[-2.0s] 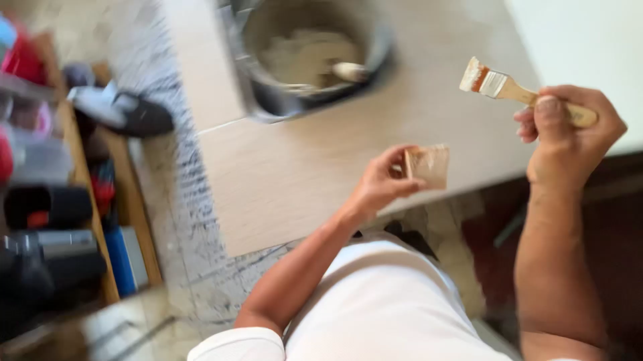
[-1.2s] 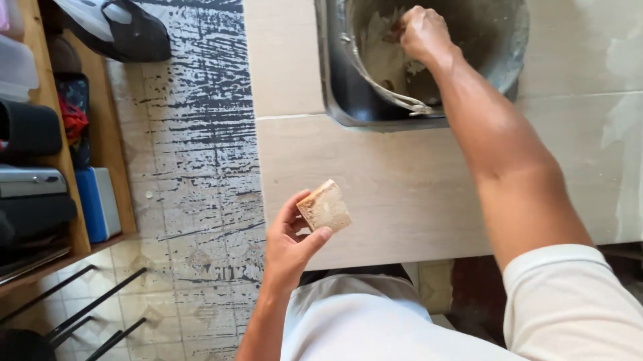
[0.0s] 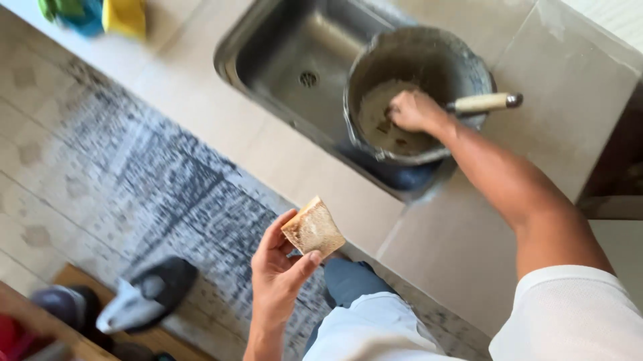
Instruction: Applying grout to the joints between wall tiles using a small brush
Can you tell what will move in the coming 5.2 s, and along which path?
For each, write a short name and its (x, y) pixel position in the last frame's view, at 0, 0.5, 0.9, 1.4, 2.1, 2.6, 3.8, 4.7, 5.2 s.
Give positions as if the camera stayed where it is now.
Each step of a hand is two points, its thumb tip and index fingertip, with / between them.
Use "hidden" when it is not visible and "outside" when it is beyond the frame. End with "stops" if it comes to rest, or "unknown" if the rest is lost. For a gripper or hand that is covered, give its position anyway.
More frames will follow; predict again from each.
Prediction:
small wooden-handled paintbrush with metal ferrule: (390, 115) (382, 119) (406, 104) (463, 95) outside (558, 3) outside (586, 9) outside
grout-stained square sponge: (313, 230) (310, 111) (296, 80) (312, 84) (298, 96) (286, 117) (280, 119) (279, 123) (278, 130)
left hand: (319, 255)/(295, 213) (305, 124)/(303, 97) (282, 87)/(297, 69) (302, 89)/(311, 73) (294, 106)/(290, 86) (282, 129)/(277, 103) (275, 131)/(271, 103) (276, 135)/(269, 108) (274, 142)/(267, 115)
right hand: (392, 114)/(398, 116) (384, 118)/(385, 124) (415, 101)/(412, 102) (488, 105)/(482, 98) (579, 6)/outside (559, 6)/(558, 6) outside/(569, 14) outside/(580, 15) outside

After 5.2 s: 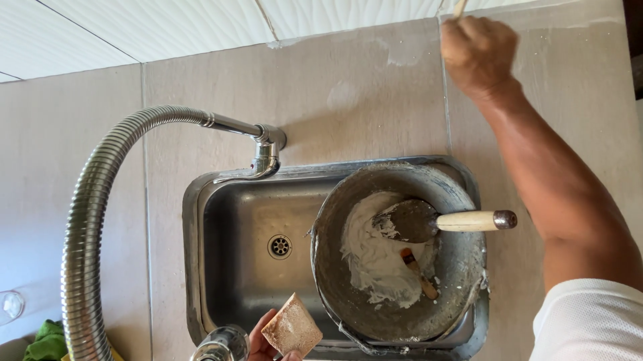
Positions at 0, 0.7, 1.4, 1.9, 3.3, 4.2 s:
small wooden-handled paintbrush with metal ferrule: (459, 10) (436, 24) (427, 20) (418, 28) (555, 25) (451, 25)
grout-stained square sponge: (292, 327) (292, 320) (294, 320) (300, 322) (313, 343) (303, 329)
left hand: (298, 352)/(273, 315) (301, 343)/(276, 304) (302, 346)/(277, 305) (307, 347)/(282, 303) outside/(297, 320) (306, 357)/(287, 314)
right hand: (439, 14)/(446, 23) (439, 33)/(432, 41) (431, 24)/(425, 40) (416, 37)/(419, 47) (556, 29)/(549, 19) (453, 36)/(452, 35)

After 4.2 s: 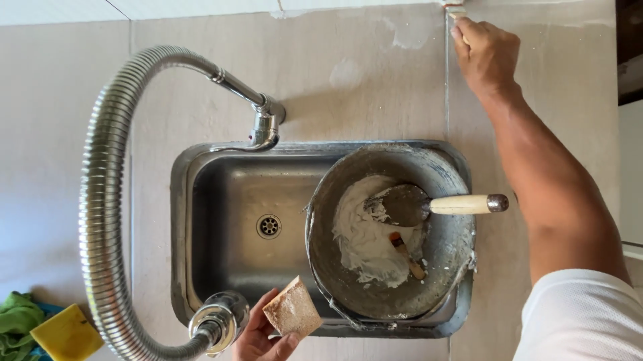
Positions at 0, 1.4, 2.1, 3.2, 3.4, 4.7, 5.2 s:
small wooden-handled paintbrush with metal ferrule: (458, 16) (392, 205) hidden outside outside outside outside
grout-stained square sponge: (292, 310) (300, 328) (254, 322) (214, 267) (220, 266) (198, 48) (213, 55)
left hand: (296, 336)/(276, 295) (302, 357)/(285, 303) (252, 347)/(247, 295) (206, 287)/(209, 248) (213, 285)/(214, 248) (201, 64)/(186, 39) (213, 70)/(200, 45)
right hand: (459, 27)/(458, 25) (398, 200)/(391, 194) (376, 205)/(384, 205) outside outside outside outside

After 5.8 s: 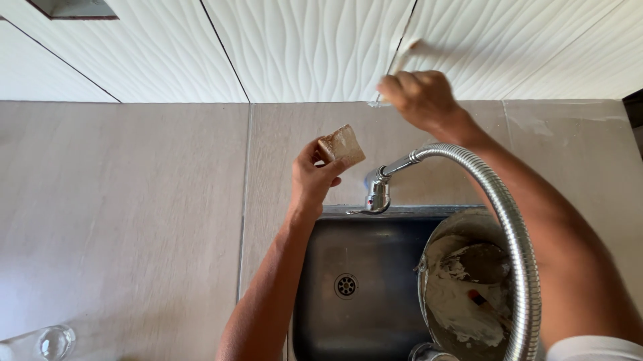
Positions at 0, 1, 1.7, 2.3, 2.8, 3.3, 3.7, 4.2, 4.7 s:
small wooden-handled paintbrush with metal ferrule: (400, 64) (384, 64) (417, 72) (391, 75) (384, 81) (398, 66) (517, 263) (448, 251) (463, 264)
grout-stained square sponge: (342, 147) (333, 158) (336, 157) (337, 163) (334, 166) (333, 160) (330, 165) (324, 173) (331, 160)
left hand: (346, 159)/(324, 139) (337, 168)/(328, 151) (339, 170)/(331, 152) (340, 174)/(322, 154) (338, 177)/(320, 156) (338, 173)/(329, 155) (331, 174)/(318, 166) (328, 181)/(319, 167) (334, 174)/(323, 153)
right hand: (382, 87)/(392, 90) (379, 81)/(383, 90) (401, 90)/(409, 98) (383, 98)/(389, 102) (373, 108)/(378, 107) (404, 88)/(402, 89) (510, 260)/(504, 250) (449, 252)/(442, 247) (474, 269)/(468, 259)

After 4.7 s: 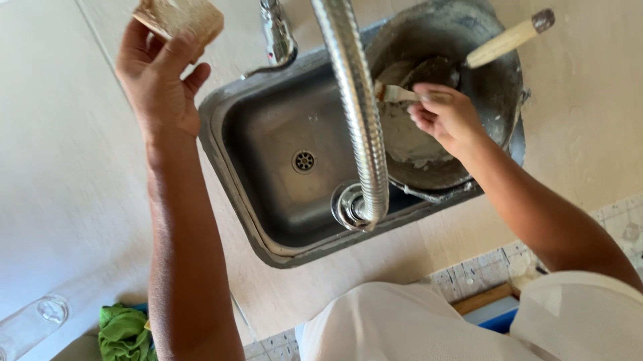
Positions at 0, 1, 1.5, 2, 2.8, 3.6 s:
small wooden-handled paintbrush with metal ferrule: (410, 95) outside outside outside (447, 84) (405, 107)
grout-stained square sponge: (181, 18) (186, 16) (191, 16) (186, 3) hidden (199, 60)
left hand: (192, 37)/(168, 11) (194, 32)/(179, 6) (195, 34)/(183, 6) (197, 24)/outside (182, 35)/(160, 23) (199, 62)/(180, 43)
right hand: (420, 97)/(415, 88) outside outside outside (441, 82)/(439, 74) (405, 110)/(399, 105)

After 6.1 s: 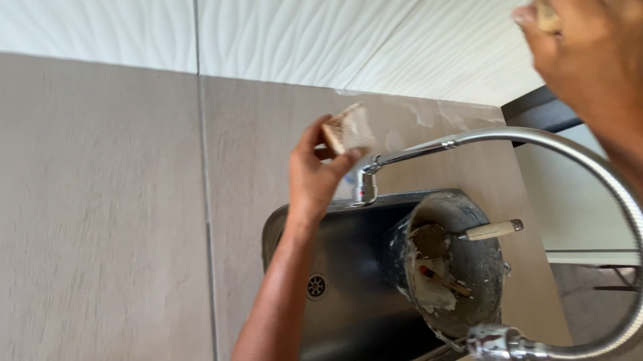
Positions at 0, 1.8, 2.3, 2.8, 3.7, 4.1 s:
small wooden-handled paintbrush with metal ferrule: (546, 14) outside outside hidden hidden outside
grout-stained square sponge: (349, 131) (355, 147) (357, 150) stops
left hand: (359, 150)/(333, 118) (360, 169)/(344, 131) (361, 171)/(346, 132) (367, 171)/(352, 132) stops
right hand: (519, 13)/(545, 6) outside outside outside outside (571, 1)/(560, 22)

